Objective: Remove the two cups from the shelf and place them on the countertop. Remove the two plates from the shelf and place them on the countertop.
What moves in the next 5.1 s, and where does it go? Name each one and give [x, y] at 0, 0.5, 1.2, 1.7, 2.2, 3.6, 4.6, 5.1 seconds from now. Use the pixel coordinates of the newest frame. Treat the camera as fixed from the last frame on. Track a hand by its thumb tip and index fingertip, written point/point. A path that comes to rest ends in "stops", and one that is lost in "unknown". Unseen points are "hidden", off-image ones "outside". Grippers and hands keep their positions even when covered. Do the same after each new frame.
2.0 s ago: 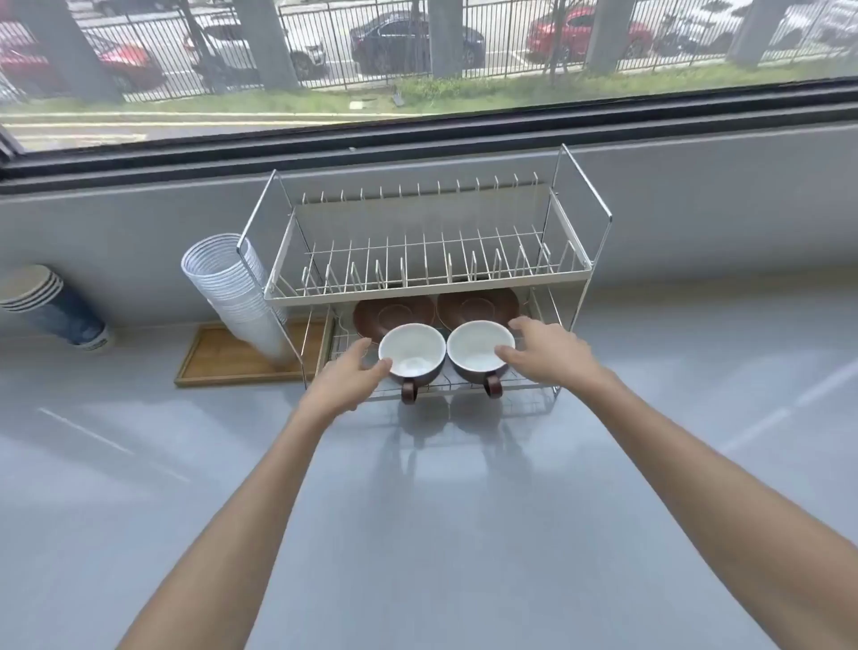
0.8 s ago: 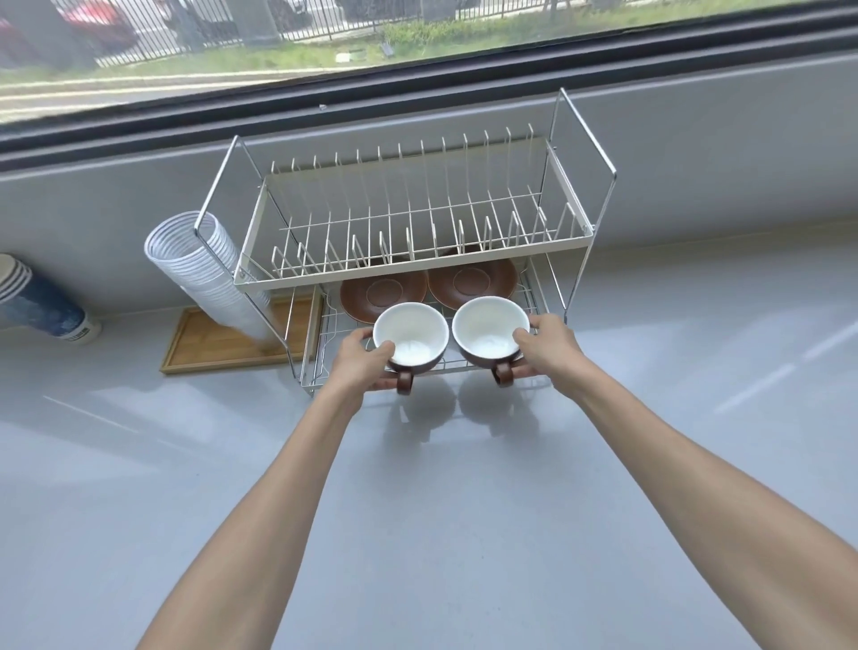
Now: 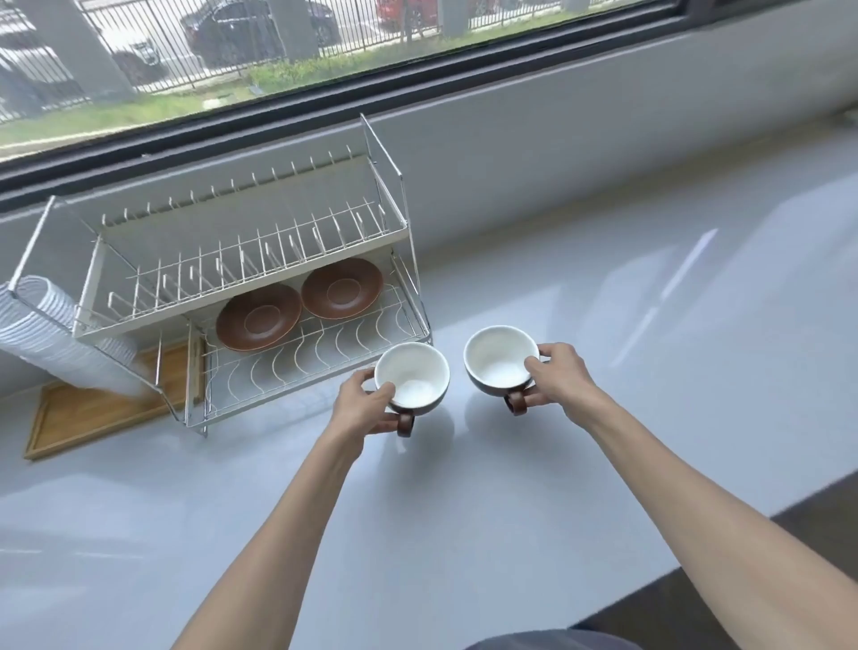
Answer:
smaller brown cup with white interior: [412, 379] [495, 342] [517, 331] stops
larger brown cup with white interior: [501, 360] [587, 337] [592, 328] stops
larger brown saucer: [342, 288] [342, 288] [342, 288] [342, 288] [342, 288] [342, 288] [342, 289] [353, 312]
left hand: [386, 393]/[380, 372] [474, 356]/[461, 340] [499, 343]/[484, 330] [498, 344]/[484, 330] [493, 341]/[484, 333] [330, 321]/[307, 306] [330, 279]/[305, 281] [326, 310]/[308, 320]
right hand: [538, 367]/[522, 357] [625, 350]/[606, 340] [629, 340]/[610, 327] [626, 343]/[606, 331] [604, 322]/[602, 300] [362, 300]/[368, 278] [356, 285]/[377, 269] [362, 300]/[374, 303]

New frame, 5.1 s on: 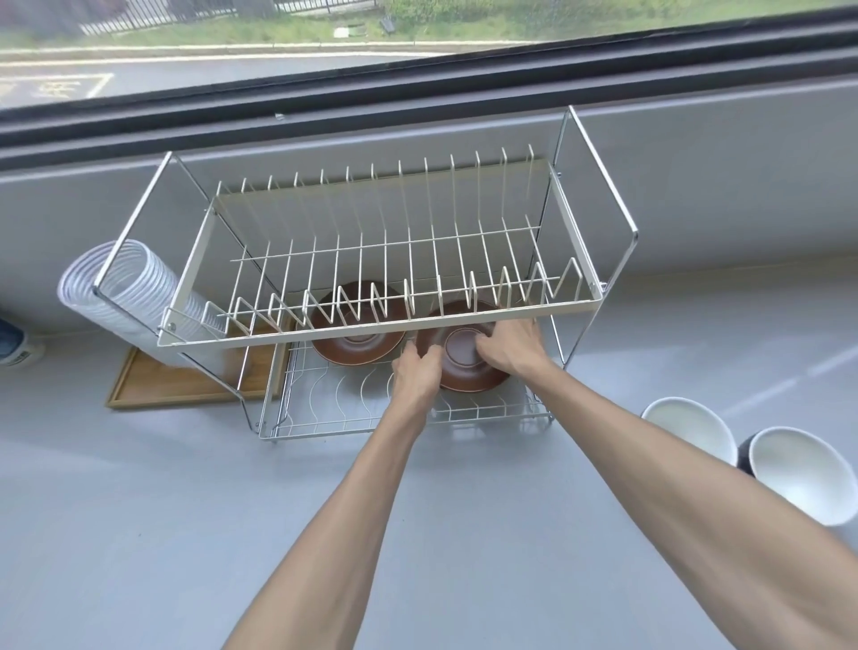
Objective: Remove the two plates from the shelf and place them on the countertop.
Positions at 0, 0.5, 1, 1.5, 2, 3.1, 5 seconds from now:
larger brown saucer: [464, 347] [461, 367] [486, 444] [596, 562] outside outside hidden
left hand: [438, 346]/[409, 341] [429, 364]/[413, 362] [454, 438]/[436, 419] [571, 555]/[535, 511] [705, 636]/[663, 577] [739, 649]/[699, 588] [327, 377]/[320, 353]
right hand: [482, 340]/[491, 342] [489, 358]/[511, 337] [524, 443]/[546, 411] [641, 566]/[654, 521] outside/[800, 620] [814, 649]/[840, 614] [401, 372]/[411, 348]

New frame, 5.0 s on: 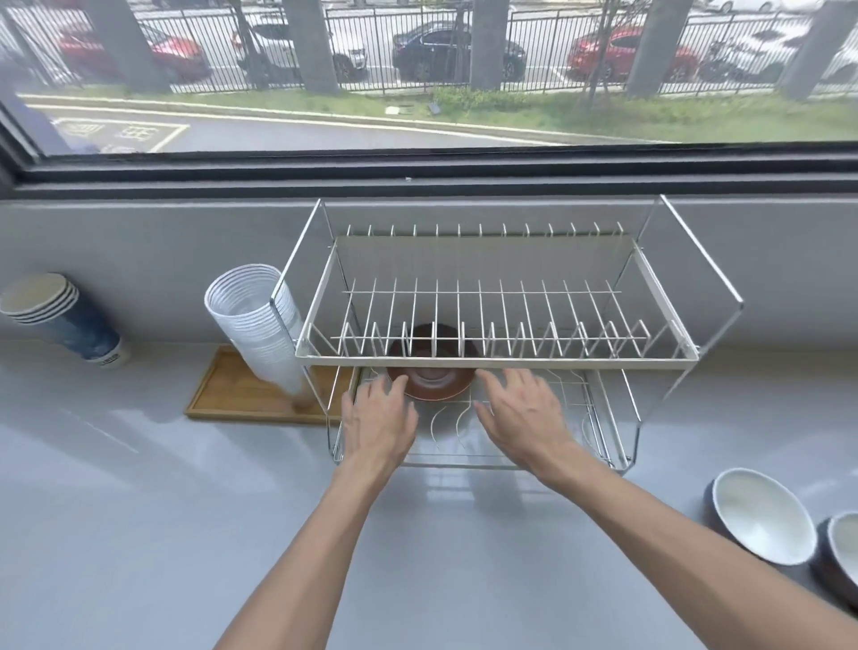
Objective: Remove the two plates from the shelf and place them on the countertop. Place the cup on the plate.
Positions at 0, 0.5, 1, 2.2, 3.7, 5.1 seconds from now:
smaller brown saucer: [434, 365] [434, 365] [434, 362] [503, 451] [665, 649] [645, 630]
left hand: [407, 407]/[400, 384] [407, 365]/[394, 359] [420, 362]/[399, 357] [492, 438]/[476, 413] [678, 628]/[643, 585] outside
right hand: [480, 410]/[489, 389] [454, 362]/[467, 344] [452, 364]/[468, 345] [526, 448]/[548, 416] outside/[723, 636] outside

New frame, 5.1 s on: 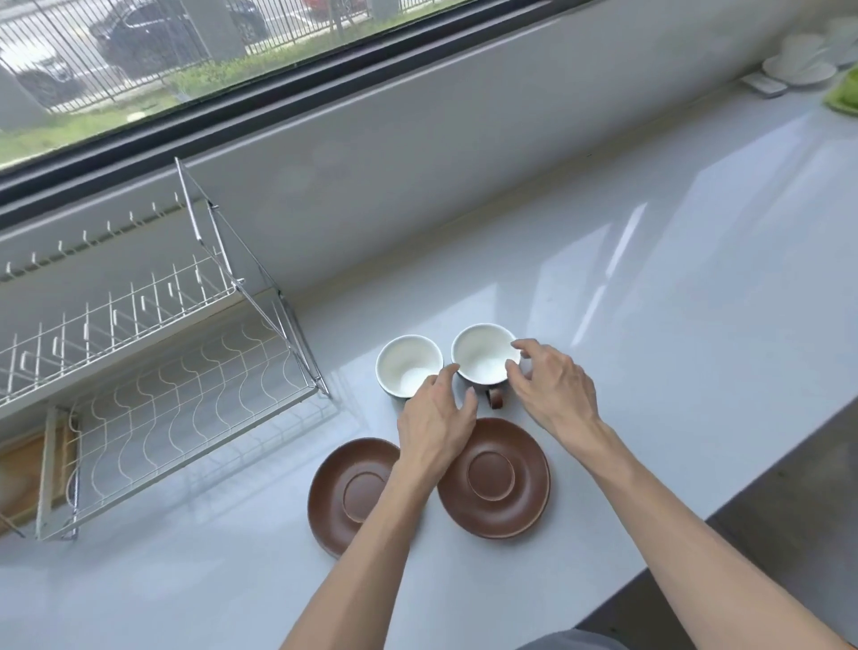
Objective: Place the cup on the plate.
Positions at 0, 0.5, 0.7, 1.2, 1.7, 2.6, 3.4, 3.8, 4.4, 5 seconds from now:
larger brown cup with white interior: [485, 355] [485, 355] [485, 357] [490, 357] [495, 368] [494, 476] stops
left hand: [471, 385]/[456, 359] [468, 361]/[454, 341] [470, 363]/[466, 359] [470, 370]/[468, 370] [472, 384]/[473, 385] [460, 511]/[475, 496] [460, 491]/[460, 455] [415, 452]/[415, 422] [396, 403]/[392, 375] [394, 378]/[387, 359]
right hand: [511, 359]/[514, 341] [512, 340]/[522, 328] [510, 344]/[516, 334] [524, 360]/[517, 340] [533, 374]/[522, 352] [534, 483]/[525, 451] [529, 475]/[523, 446] [495, 417]/[502, 390] [427, 382]/[434, 350] [423, 369]/[438, 339]

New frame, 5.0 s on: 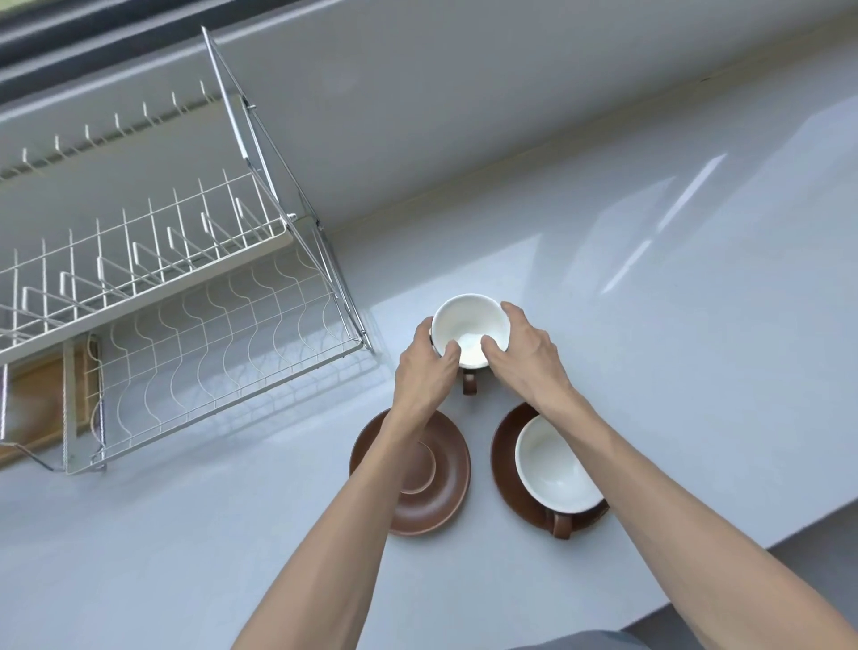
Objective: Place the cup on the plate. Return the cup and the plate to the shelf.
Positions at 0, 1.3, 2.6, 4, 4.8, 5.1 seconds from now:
smaller brown cup with white interior: [471, 332] [414, 447] [396, 475] [403, 471] [322, 450] [281, 420]
smaller brown saucer: [413, 470] [413, 470] [413, 470] [409, 478] [334, 465] [296, 439]
left hand: [455, 345]/[444, 320] [389, 477]/[394, 435] [376, 495]/[375, 456] [355, 475]/[368, 459] [262, 463]/[280, 450] [222, 428]/[236, 419]
right hand: [490, 339]/[507, 304] [436, 458]/[455, 405] [419, 486]/[427, 435] [436, 441]/[433, 436] [352, 412]/[350, 405] [306, 382]/[307, 395]

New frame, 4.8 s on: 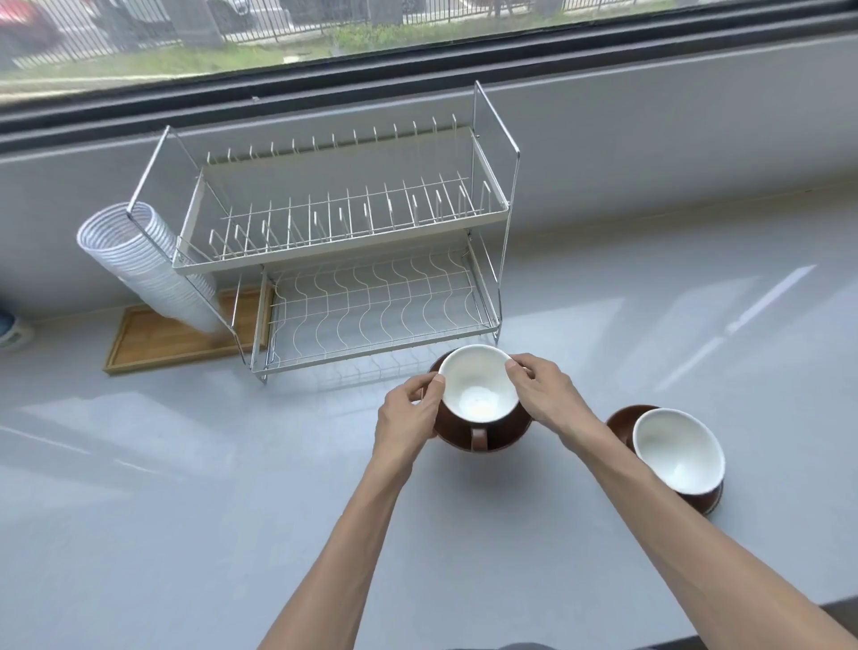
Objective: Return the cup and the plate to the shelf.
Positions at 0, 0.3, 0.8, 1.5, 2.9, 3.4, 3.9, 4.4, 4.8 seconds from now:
smaller brown cup with white interior: [479, 385] [452, 353] [431, 314] [424, 267] stops
smaller brown saucer: [480, 403] [454, 374] [433, 333] [427, 286] stops
left hand: [442, 376]/[447, 376] [412, 346]/[417, 345] [394, 309]/[400, 310] [391, 268]/[396, 272] [433, 312]/[430, 307] [526, 374]/[526, 341] [630, 442]/[627, 412] [651, 432]/[622, 402] [645, 421]/[627, 413]
right hand: [512, 358]/[501, 360] [485, 325]/[474, 340] [462, 285]/[456, 307] [454, 249]/[448, 268] [465, 290]/[461, 282] [559, 387]/[565, 364] [680, 446]/[695, 423] [715, 443]/[711, 432] [716, 441]/[692, 446]

